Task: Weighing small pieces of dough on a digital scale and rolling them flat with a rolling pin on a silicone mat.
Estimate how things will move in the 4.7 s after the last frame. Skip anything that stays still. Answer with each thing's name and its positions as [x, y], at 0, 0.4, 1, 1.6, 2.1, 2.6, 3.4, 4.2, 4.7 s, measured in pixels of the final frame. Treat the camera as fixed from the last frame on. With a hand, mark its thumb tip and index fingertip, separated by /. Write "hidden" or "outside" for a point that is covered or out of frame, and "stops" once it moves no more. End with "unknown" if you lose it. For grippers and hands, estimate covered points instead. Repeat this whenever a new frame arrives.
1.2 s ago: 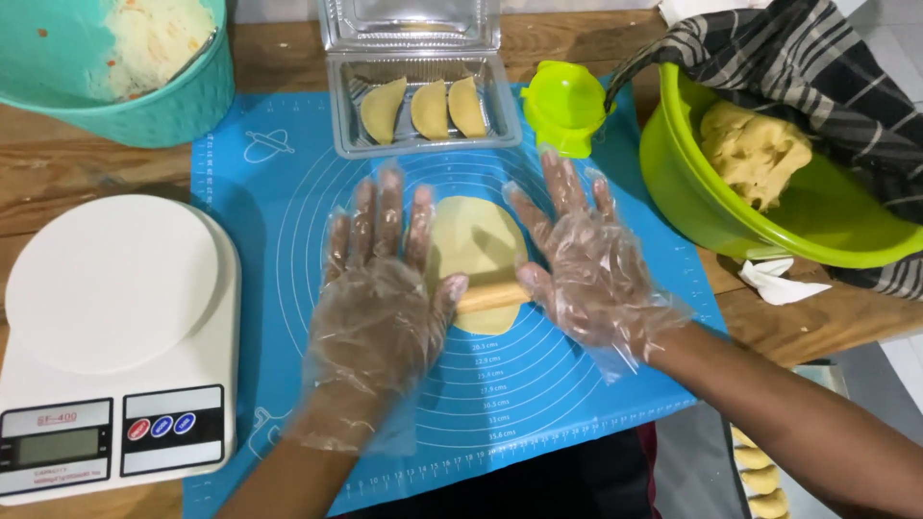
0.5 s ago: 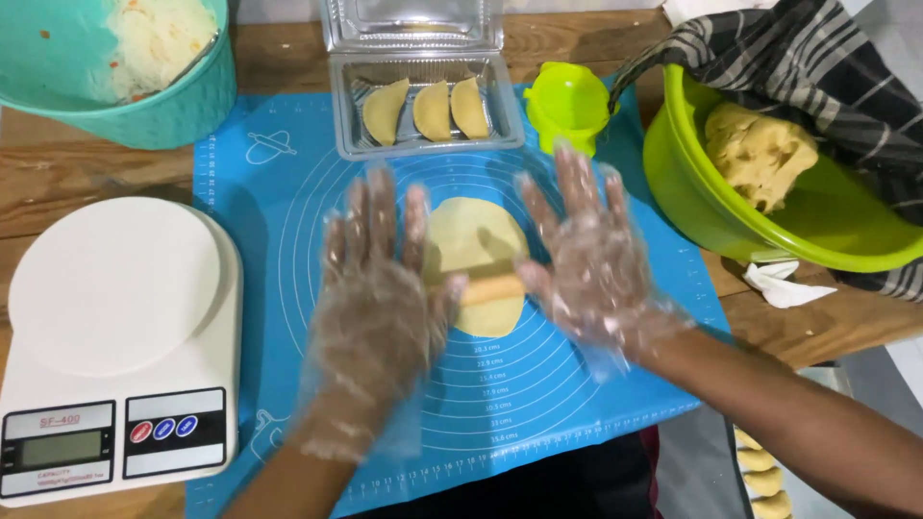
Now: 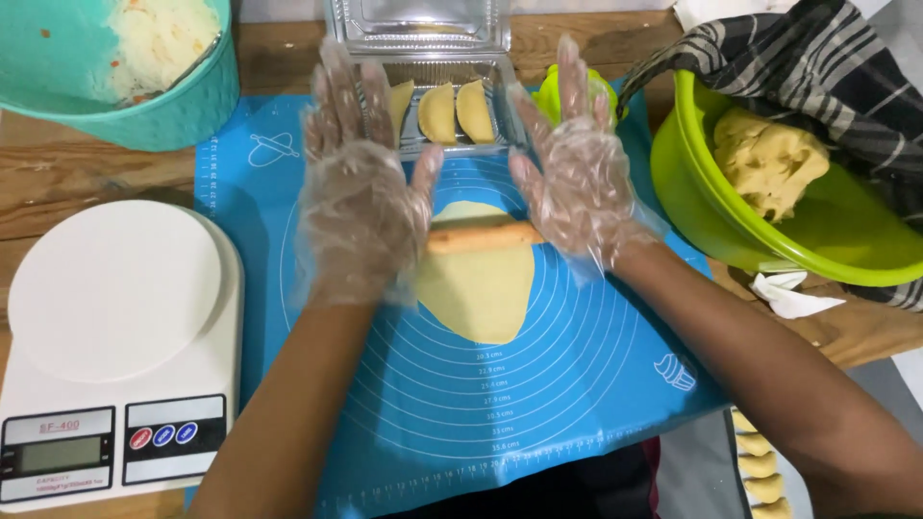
wooden rolling pin: [479, 238] [478, 253] [476, 209] [467, 208] [468, 205] [470, 223] [473, 262] [482, 314] [489, 332]
left hand: [443, 151]/[368, 61] [458, 191]/[399, 97] [446, 143]/[371, 50] [436, 123]/[363, 35] [429, 118]/[350, 34] [418, 143]/[338, 73] [415, 235]/[375, 182] [446, 358]/[398, 294] [450, 395]/[405, 325]
right hand: [511, 159]/[509, 83] [511, 198]/[514, 115] [515, 125]/[520, 53] [494, 119]/[501, 46] [513, 110]/[509, 48] [507, 145]/[512, 74] [607, 178]/[585, 140] [543, 307]/[540, 244] [569, 344]/[548, 285]

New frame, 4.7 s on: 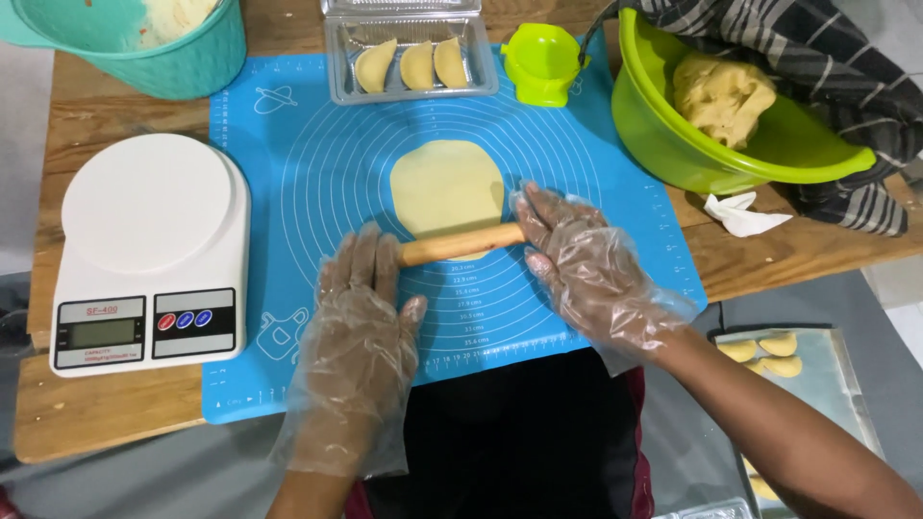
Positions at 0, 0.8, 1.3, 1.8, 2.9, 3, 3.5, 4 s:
wooden rolling pin: [459, 244] [462, 216] [478, 269] [483, 216] [496, 158] [497, 150] [497, 146] [491, 136]
left hand: [424, 297]/[386, 243] [435, 241]/[388, 184] [379, 304]/[423, 252] [468, 198]/[461, 137] [500, 85]/[502, 12] [502, 80]/[505, 7] [509, 69]/outside [515, 54]/outside
right hand: [528, 250]/[510, 203] [543, 193]/[521, 157] [542, 270]/[519, 235] [523, 214]/[515, 174] [534, 116]/[563, 50] [527, 113]/[576, 30] [528, 107]/[531, 40] [523, 106]/[525, 38]

